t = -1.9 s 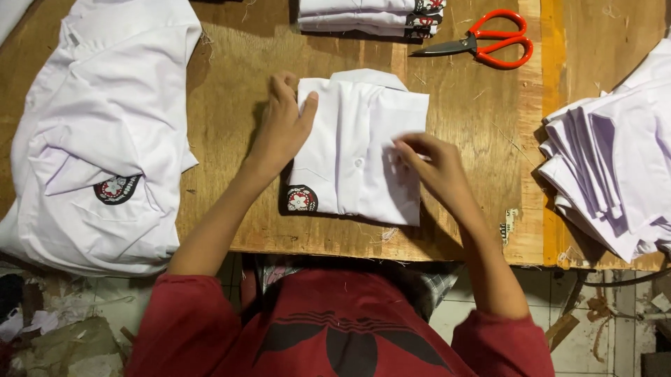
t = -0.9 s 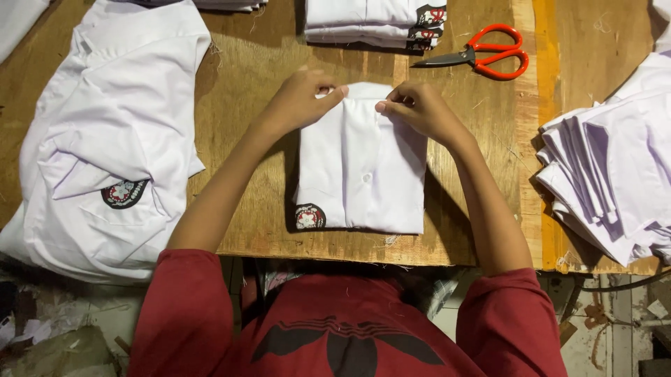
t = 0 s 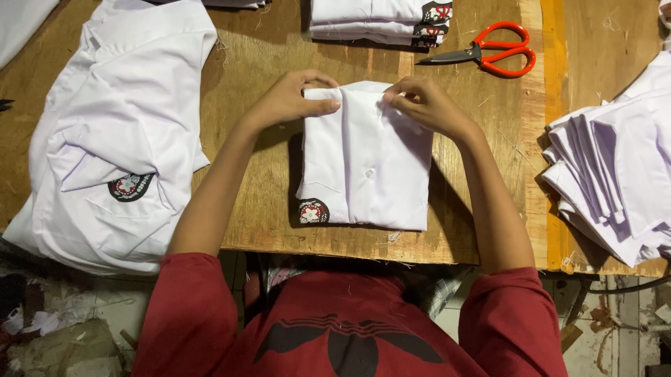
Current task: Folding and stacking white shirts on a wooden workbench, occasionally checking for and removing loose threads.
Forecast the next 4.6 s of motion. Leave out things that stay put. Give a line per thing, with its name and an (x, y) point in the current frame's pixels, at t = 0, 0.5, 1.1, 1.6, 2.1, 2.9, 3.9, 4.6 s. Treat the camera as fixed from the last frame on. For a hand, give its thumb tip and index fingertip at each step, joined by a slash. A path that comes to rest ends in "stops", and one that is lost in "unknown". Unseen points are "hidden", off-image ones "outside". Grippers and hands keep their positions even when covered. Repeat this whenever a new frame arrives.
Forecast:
left hand: (339, 108)/(339, 85) (322, 107)/(319, 108) (317, 172)/(316, 184) (311, 167)/(310, 177) (311, 176)/(303, 171) (302, 145)/(303, 159) (324, 92)/(312, 79) (360, 81)/(340, 95)
right hand: (384, 103)/(382, 104) (381, 106)/(384, 103) (428, 179)/(427, 181) (417, 173)/(425, 172) (439, 176)/(437, 169) (431, 148)/(425, 154) (430, 94)/(443, 92) (374, 83)/(389, 97)

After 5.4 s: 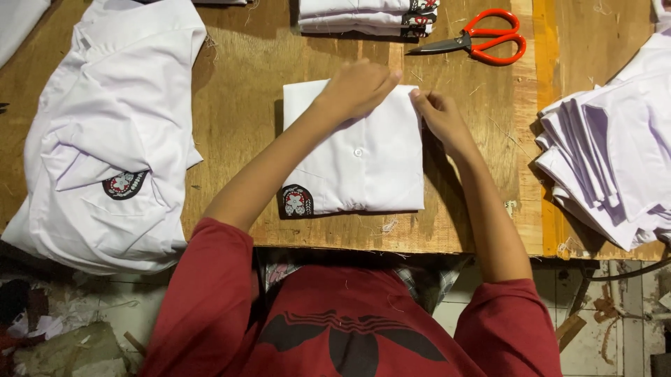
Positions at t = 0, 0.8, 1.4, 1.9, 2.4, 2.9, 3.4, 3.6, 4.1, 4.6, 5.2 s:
folded white collared shirt with badge: (353, 145) (351, 146) (353, 147) (351, 146) (349, 146) (348, 148) (347, 148) (347, 149) (352, 153) (355, 161) (350, 164)
left hand: (401, 71)/(375, 95) (417, 123)/(424, 112) (414, 124)/(429, 94) (392, 145)/(398, 112) (391, 143)/(399, 114) (331, 131)/(336, 98) (287, 100)/(283, 92) (292, 93)/(289, 86) (291, 94)/(294, 95) (298, 120)/(299, 117) (292, 160)/(280, 151)
right hand: (413, 91)/(405, 102) (410, 160)/(407, 150) (444, 185)/(444, 178) (435, 154)/(440, 126) (389, 216)/(382, 185) (352, 228)/(334, 198) (324, 229)/(303, 199) (388, 121)/(393, 101) (412, 89)/(414, 100) (409, 112)/(410, 117) (422, 153)/(424, 146)

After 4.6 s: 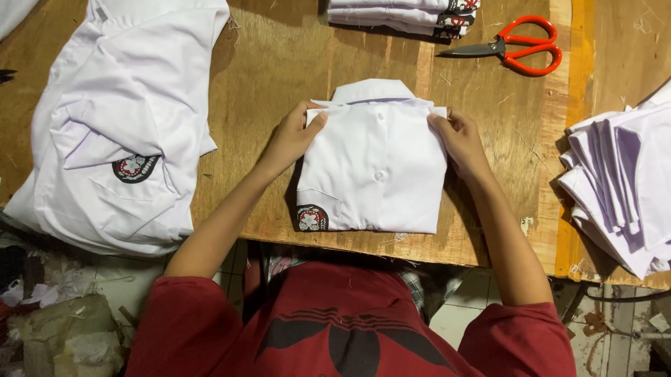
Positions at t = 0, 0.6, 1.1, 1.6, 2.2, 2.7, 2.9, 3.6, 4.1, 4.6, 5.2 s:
folded white collared shirt with badge: (372, 161) (369, 166) (375, 140) (381, 135) (378, 144) (378, 149) stops
left hand: (318, 115)/(318, 111) (312, 158)/(297, 145) (322, 138)/(323, 121) (315, 147)/(308, 142) (315, 178)/(311, 198) (313, 193)/(302, 211) (319, 195)/(301, 207) (373, 169)/(372, 124) (351, 114)/(347, 84) (346, 91)/(336, 92) (380, 138)/(377, 93)
right hand: (432, 116)/(432, 120) (444, 161)/(445, 153) (430, 166)/(429, 164) (438, 170)/(436, 172) (437, 183)/(439, 195) (432, 203)/(442, 207) (432, 202)/(451, 192) (376, 162)/(383, 126) (428, 112)/(431, 92) (406, 90)/(415, 85) (385, 122)/(383, 91)

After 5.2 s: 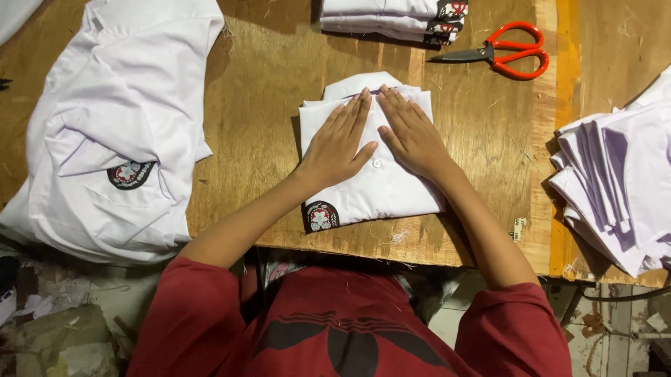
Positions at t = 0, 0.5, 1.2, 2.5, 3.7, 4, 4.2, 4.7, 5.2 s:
folded white collared shirt with badge: (371, 154) (373, 153) (374, 151) (372, 154) (414, 118) (397, 123) (392, 124) stops
left hand: (375, 142)/(371, 98) (376, 143)/(367, 111) (380, 145)/(369, 111) (323, 106)/(306, 100) (327, 65)/(376, 87) (355, 112)/(349, 82) (345, 107)/(325, 87) (389, 163)/(405, 127) (411, 174)/(431, 143)
right hand: (379, 127)/(377, 97) (378, 108)/(381, 108) (378, 104)/(373, 98) (371, 129)/(368, 124) (455, 124)/(475, 89) (433, 130)/(460, 90) (429, 122)/(452, 87) (409, 150)/(406, 119) (453, 102)/(462, 89)

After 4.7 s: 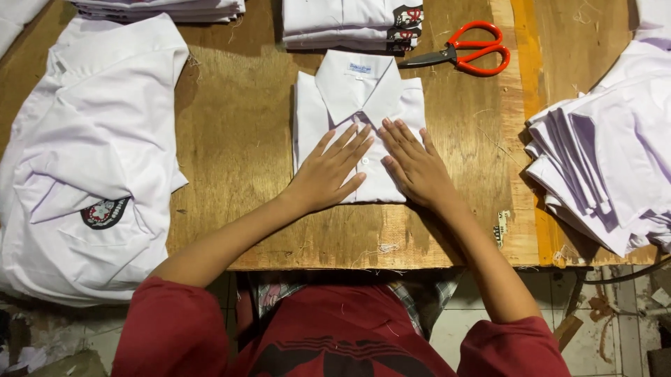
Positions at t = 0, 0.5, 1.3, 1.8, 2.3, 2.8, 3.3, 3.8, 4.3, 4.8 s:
left hand: (365, 175)/(375, 138) (387, 183)/(403, 151) (335, 99)/(345, 86) (310, 76)/(304, 73) (310, 83)/(297, 91) (299, 88)/(296, 82) (305, 90)/(297, 79) (304, 92)/(292, 84) (354, 153)/(348, 112) (333, 157)/(330, 118)
right hand: (384, 159)/(378, 129) (422, 108)/(429, 95) (417, 75)/(416, 77) (409, 79)/(413, 75) (416, 86)/(427, 68) (419, 83)/(427, 75) (416, 87)/(424, 76) (416, 95)/(427, 83) (382, 145)/(392, 120) (413, 149)/(409, 125)

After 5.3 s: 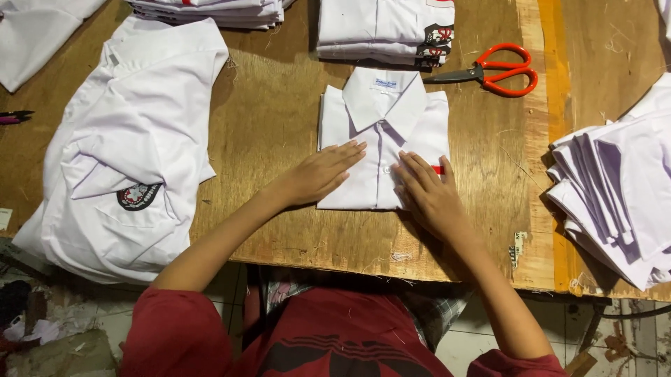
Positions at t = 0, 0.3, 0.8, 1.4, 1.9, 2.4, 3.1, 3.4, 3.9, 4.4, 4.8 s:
folded white collared shirt with badge: (383, 143) (382, 143) (381, 144) (381, 146) (382, 146) (383, 140) (382, 144) (385, 145) (381, 161) stops
left hand: (347, 173)/(366, 154) (366, 167)/(386, 152) (365, 169)/(385, 157) (366, 167)/(386, 158) (367, 166)/(384, 157) (373, 171)/(391, 165) (334, 174)/(355, 172) (335, 127)/(322, 104) (335, 129)/(320, 104) (371, 153)/(378, 120) (365, 148)/(366, 114)
right hand: (399, 189)/(393, 165) (389, 187)/(381, 165) (388, 193)/(385, 187) (349, 239)/(340, 208) (362, 222)/(353, 212) (399, 207)/(393, 195) (433, 167)/(430, 165) (432, 134)/(448, 125) (430, 148)/(446, 147) (387, 151)/(391, 118) (409, 143)/(402, 122)

